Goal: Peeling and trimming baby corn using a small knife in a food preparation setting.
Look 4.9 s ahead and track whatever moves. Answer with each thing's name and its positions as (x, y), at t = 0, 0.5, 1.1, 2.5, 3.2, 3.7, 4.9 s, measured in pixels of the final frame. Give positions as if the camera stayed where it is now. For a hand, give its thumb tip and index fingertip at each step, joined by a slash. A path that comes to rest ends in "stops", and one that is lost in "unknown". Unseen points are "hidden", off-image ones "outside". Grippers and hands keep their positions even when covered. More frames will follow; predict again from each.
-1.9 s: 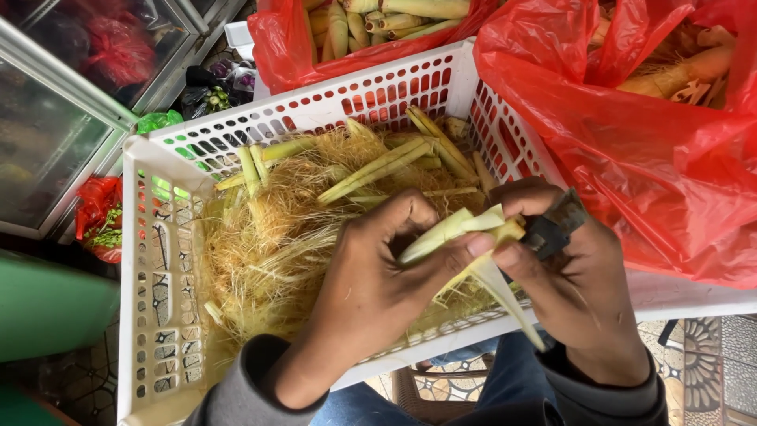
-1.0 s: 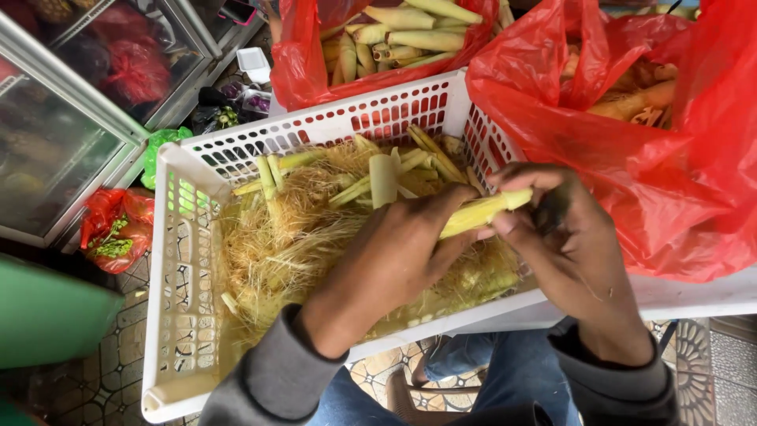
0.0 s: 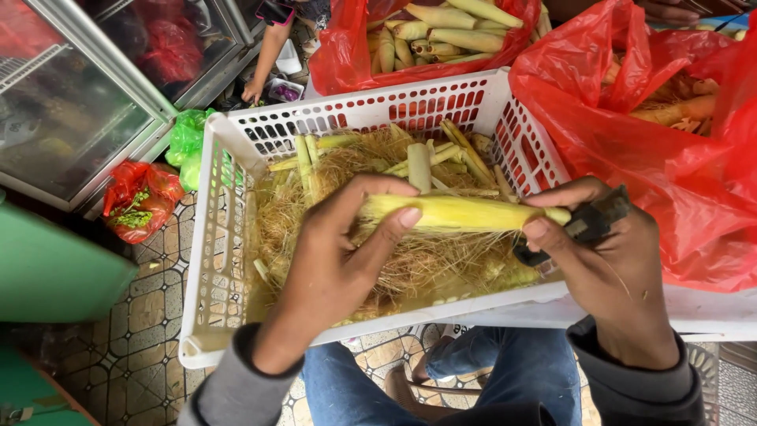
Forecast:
pale yellow baby corn: (464, 214) (449, 263) (457, 235) (478, 226) (501, 221) (472, 260) (447, 163)
black utility knife: (580, 225) (543, 265) (550, 247) (573, 232) (561, 231) (587, 251) (527, 218)
left hand: (415, 224)/(419, 197) (407, 229)/(436, 247) (454, 256)/(460, 165) (461, 256)/(463, 217) (459, 249)/(465, 228) (412, 224)/(440, 214) (488, 199)/(488, 174)
right hand: (524, 227)/(527, 206) (481, 276)/(485, 251) (489, 252)/(503, 226) (500, 232)/(523, 203) (502, 227)/(508, 200) (516, 258)/(525, 228) (503, 195)/(511, 177)

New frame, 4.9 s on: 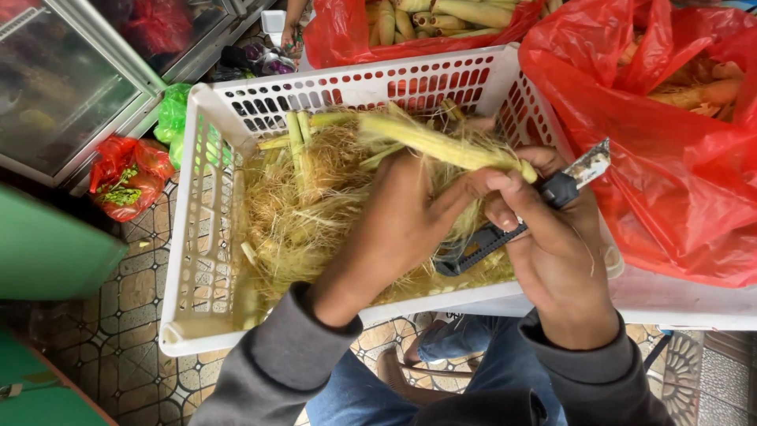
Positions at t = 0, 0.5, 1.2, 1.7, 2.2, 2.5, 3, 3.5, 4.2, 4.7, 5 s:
pale yellow baby corn: (450, 146) (476, 137) (493, 187) (511, 172) (513, 168) (516, 170) (529, 183) (508, 194) (515, 196) (486, 161) (462, 149)
black utility knife: (532, 207) (546, 198) (543, 214) (557, 210) (575, 209) (575, 209) (576, 214) (562, 207) (555, 210) (561, 204) (537, 212)
left hand: (494, 186)/(494, 158) (386, 116)/(395, 150) (476, 197)/(486, 191) (446, 188)/(464, 192) (427, 182)/(426, 225) (427, 179)/(435, 220) (432, 194)/(453, 194) (418, 151)/(437, 137) (414, 159)/(431, 150) (426, 168)/(431, 149) (406, 170)/(439, 173)
right hand: (508, 181)/(518, 163) (534, 158)/(533, 147) (506, 194)/(524, 162) (544, 181)/(568, 144) (574, 175)/(589, 144) (577, 176)/(589, 145) (583, 180)/(591, 157) (543, 180)/(548, 153) (561, 184)/(562, 155) (542, 182)/(558, 173) (493, 195)/(517, 173)

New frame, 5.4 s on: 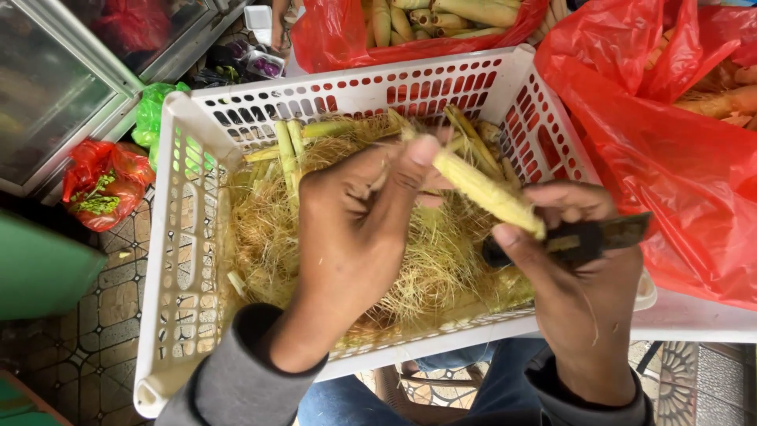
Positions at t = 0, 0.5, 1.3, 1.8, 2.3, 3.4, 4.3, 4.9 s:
pale yellow baby corn: (479, 187) (513, 168) (491, 182) (492, 169) (525, 151) (505, 171) (601, 161) (592, 175)
black utility knife: (570, 241) (575, 245) (571, 247) (569, 254) (571, 246) (553, 251) (597, 235) (595, 234)
left hand: (430, 161)/(449, 141) (485, 188)/(487, 199) (411, 105)/(425, 117) (428, 127)/(454, 147) (519, 216)/(496, 214) (508, 149)/(507, 119) (508, 190)/(535, 156) (525, 208)/(556, 165)
right hand: (497, 233)/(527, 202) (513, 220)/(540, 202) (515, 234)/(527, 214) (529, 218)/(510, 222) (568, 207)/(552, 207) (540, 206)/(493, 189) (608, 191)/(597, 148) (593, 191)/(583, 162)

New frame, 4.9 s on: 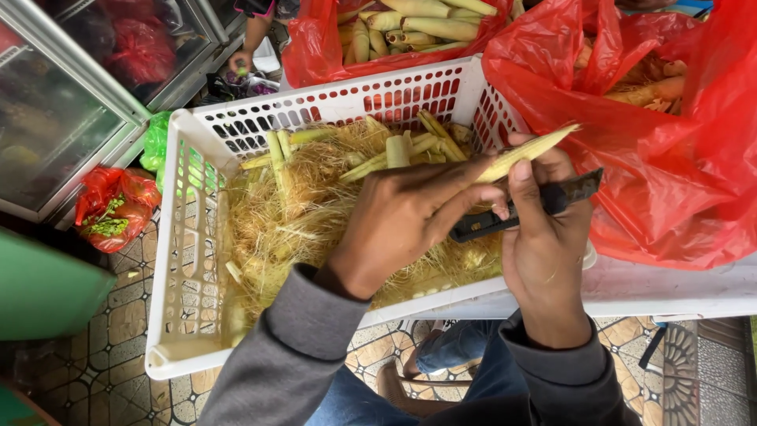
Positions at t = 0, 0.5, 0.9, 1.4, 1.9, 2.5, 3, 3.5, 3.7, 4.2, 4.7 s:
pale yellow baby corn: (520, 156) (489, 184) (469, 208) (502, 170) (514, 179) outside hidden hidden hidden hidden hidden
black utility knife: (530, 206) (516, 211) (510, 217) (517, 214) (540, 213) outside outside (648, 187) (499, 167) (463, 201) (469, 205)
pile of corn silk and husks: (337, 219) (337, 219) (337, 219) (337, 219) (337, 219) (397, 228) (405, 223) (371, 224) (361, 227) (353, 223) (359, 227)
left hand: (472, 188)/(487, 148) (459, 181)/(462, 144) (454, 183)/(457, 180) (463, 199)/(474, 179) (479, 236)/(481, 189) (387, 179)/(370, 155) (394, 181)/(376, 177) (336, 236)/(344, 223) (325, 221)/(343, 234) (290, 147)/(300, 149) (318, 123)/(280, 93)
right hand: (522, 169)/(517, 147) (490, 187)/(501, 189) (495, 197)/(487, 193) (511, 180)/(498, 161) (556, 174)/(550, 152) outside outside outside/(671, 133) (476, 170)/(468, 145) (459, 212)/(439, 176) (466, 217)/(444, 184)

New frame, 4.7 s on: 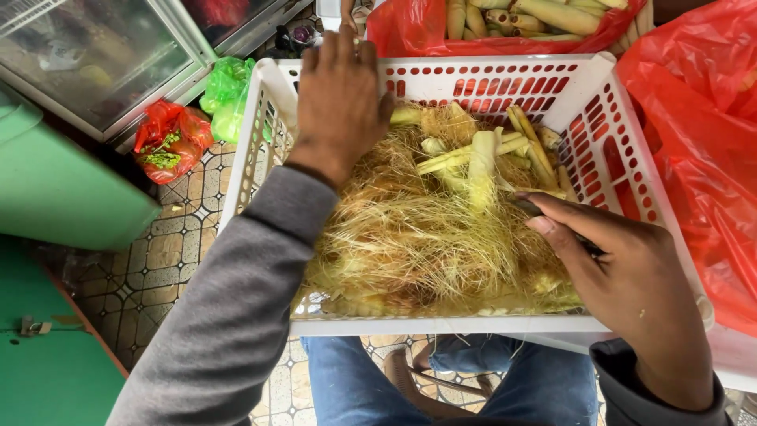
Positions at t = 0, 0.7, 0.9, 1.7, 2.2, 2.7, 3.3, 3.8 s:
black utility knife: (556, 222) (555, 221) (552, 225) (654, 201) (634, 182) (641, 181) (627, 185) (637, 205)
pile of corn silk and husks: (426, 219) (426, 219) (435, 215) (488, 207) (475, 196) (485, 198) (486, 209) (486, 209)
baby corn in pale husk: hidden hidden hidden hidden hidden hidden (416, 242) (449, 198)
left hand: (396, 97)/(363, 57) (410, 124)/(318, 140) (435, 257)/(387, 164) (589, 175)/(574, 107) (475, 216)/(462, 209) (447, 176)/(458, 136) (314, 184)/(302, 136) (474, 226)/(463, 201)
right hand: (548, 235)/(532, 192) (550, 235)/(532, 189) (546, 237)/(533, 192) (669, 191)/(654, 179) (640, 188)/(633, 168) (644, 188)/(637, 167) (632, 195)/(632, 168) (648, 201)/(633, 172)

